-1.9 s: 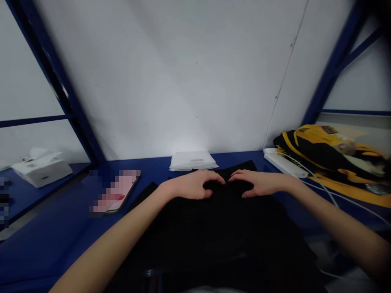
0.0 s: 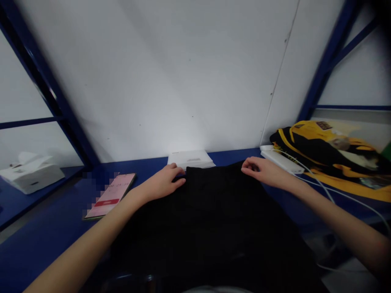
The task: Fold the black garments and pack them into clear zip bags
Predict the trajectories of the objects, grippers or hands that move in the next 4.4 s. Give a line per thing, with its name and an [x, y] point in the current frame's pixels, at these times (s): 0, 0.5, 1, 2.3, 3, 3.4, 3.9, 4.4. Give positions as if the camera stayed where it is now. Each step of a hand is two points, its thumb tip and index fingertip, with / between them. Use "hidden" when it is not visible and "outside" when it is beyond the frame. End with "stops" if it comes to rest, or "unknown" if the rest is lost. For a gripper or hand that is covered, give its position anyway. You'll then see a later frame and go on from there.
black garment: [205, 212] [206, 213] [206, 214] [206, 214] [206, 214] [209, 211] [211, 208] [212, 217]
left hand: [186, 180]/[186, 177] [158, 204]/[155, 201] [134, 251]/[145, 244] [186, 212]/[182, 183] [197, 217]/[193, 191] [193, 175]/[189, 172] [190, 174]/[189, 171] [185, 190]/[185, 191]
right hand: [243, 171]/[244, 171] [266, 200]/[267, 197] [310, 260]/[293, 246] [232, 207]/[221, 178] [225, 212]/[216, 187] [234, 169]/[235, 162] [241, 170]/[242, 169] [251, 183]/[252, 181]

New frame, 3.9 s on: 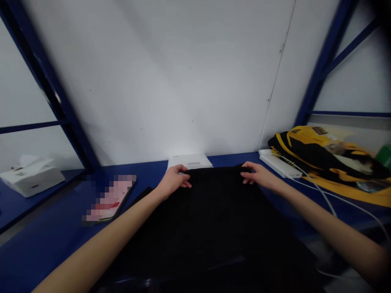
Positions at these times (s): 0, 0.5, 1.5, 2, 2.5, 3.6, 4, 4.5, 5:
black garment: [211, 212] [212, 221] [208, 229] [207, 218] [203, 213] [192, 207] [210, 201] [207, 204] [201, 200]
left hand: [190, 177]/[189, 175] [186, 194]/[186, 194] [140, 265]/[153, 245] [157, 206]/[152, 214] [149, 206]/[146, 204] [147, 187]/[141, 186] [209, 183]/[207, 177] [191, 203]/[189, 188] [170, 188]/[170, 178]
right hand: [241, 174]/[242, 172] [250, 187]/[251, 185] [305, 256]/[291, 248] [261, 189]/[259, 193] [247, 184]/[241, 175] [213, 180]/[207, 179] [222, 172]/[222, 176] stops

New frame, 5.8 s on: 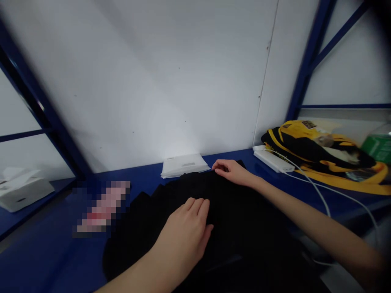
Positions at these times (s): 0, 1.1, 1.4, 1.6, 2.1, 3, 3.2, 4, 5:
black garment: [211, 195] [203, 201] [202, 186] [212, 166] [223, 153] [194, 188] [192, 185] hidden [190, 172]
clear zip bag: hidden [184, 164] [184, 164] [184, 164] [190, 164] [195, 168] [192, 168] [186, 167] [188, 166]
left hand: [208, 223]/[209, 210] [199, 209]/[199, 211] [174, 172]/[177, 176] [176, 172]/[179, 173] [179, 165]/[181, 166] [175, 185]/[175, 187] [176, 184]/[174, 189] [178, 183]/[177, 188] [174, 180]/[175, 181]
right hand: [217, 172]/[214, 172] [208, 209]/[191, 197] [209, 191]/[199, 182] [218, 172]/[217, 166] [225, 160]/[226, 155] [201, 196]/[190, 189] [202, 184]/[192, 179] unknown

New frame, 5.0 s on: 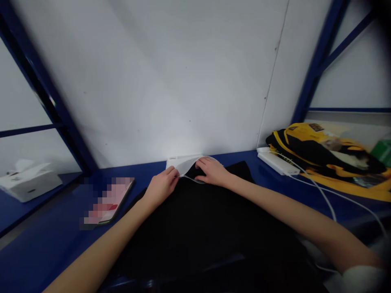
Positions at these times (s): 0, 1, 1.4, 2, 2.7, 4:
black garment: [194, 171] [186, 165] [189, 164] [188, 166] [226, 155] [236, 156]
clear zip bag: [192, 164] [185, 165] [189, 164] [188, 166] [225, 155] [234, 156]
left hand: [178, 178]/[179, 179] [172, 167]/[172, 171] [163, 163]/[162, 168] [175, 168]/[177, 171] [177, 184]/[173, 184] [173, 192]/[168, 190]
right hand: [196, 178]/[196, 169] [200, 167]/[199, 167] [215, 156]/[214, 156] [202, 174]/[193, 161] [236, 161]/[229, 155] [261, 186]/[255, 182]

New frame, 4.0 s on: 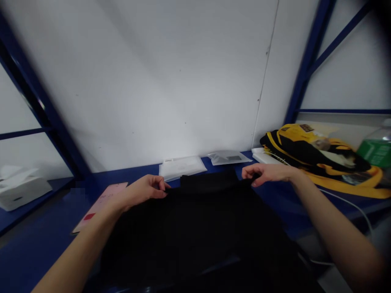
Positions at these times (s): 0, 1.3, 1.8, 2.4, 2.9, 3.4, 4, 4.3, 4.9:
black garment: [205, 224] [201, 228] [198, 227] [192, 230] [191, 234] [193, 216] [206, 210] [202, 210] [206, 210]
right hand: [254, 187]/[249, 183] [263, 211]/[266, 215] [247, 197]/[248, 198] [194, 207]/[185, 183] [178, 227]/[166, 214] [193, 179]/[189, 183] [206, 174]/[208, 178] [207, 196]/[202, 188] [215, 198]/[218, 192]

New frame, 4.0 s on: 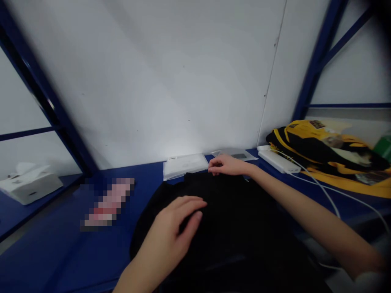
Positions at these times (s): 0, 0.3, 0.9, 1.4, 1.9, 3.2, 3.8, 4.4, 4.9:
black garment: [211, 208] [207, 207] [210, 207] [196, 195] [219, 192] [221, 196] [211, 200] [212, 186] [231, 157]
left hand: [199, 213]/[209, 205] [182, 210]/[183, 199] [189, 209]/[193, 196] [165, 178]/[161, 163] [244, 232]/[242, 202] [212, 217]/[220, 195] [197, 217]/[198, 196] [178, 173]/[177, 173] [175, 164]/[176, 161]
right hand: [211, 172]/[212, 175] [211, 194]/[206, 186] [220, 196]/[223, 189] [223, 183]/[229, 183] [230, 171]/[234, 172] [228, 185]/[230, 179] [222, 223]/[219, 201] [218, 196]/[217, 188] [242, 167]/[239, 158]

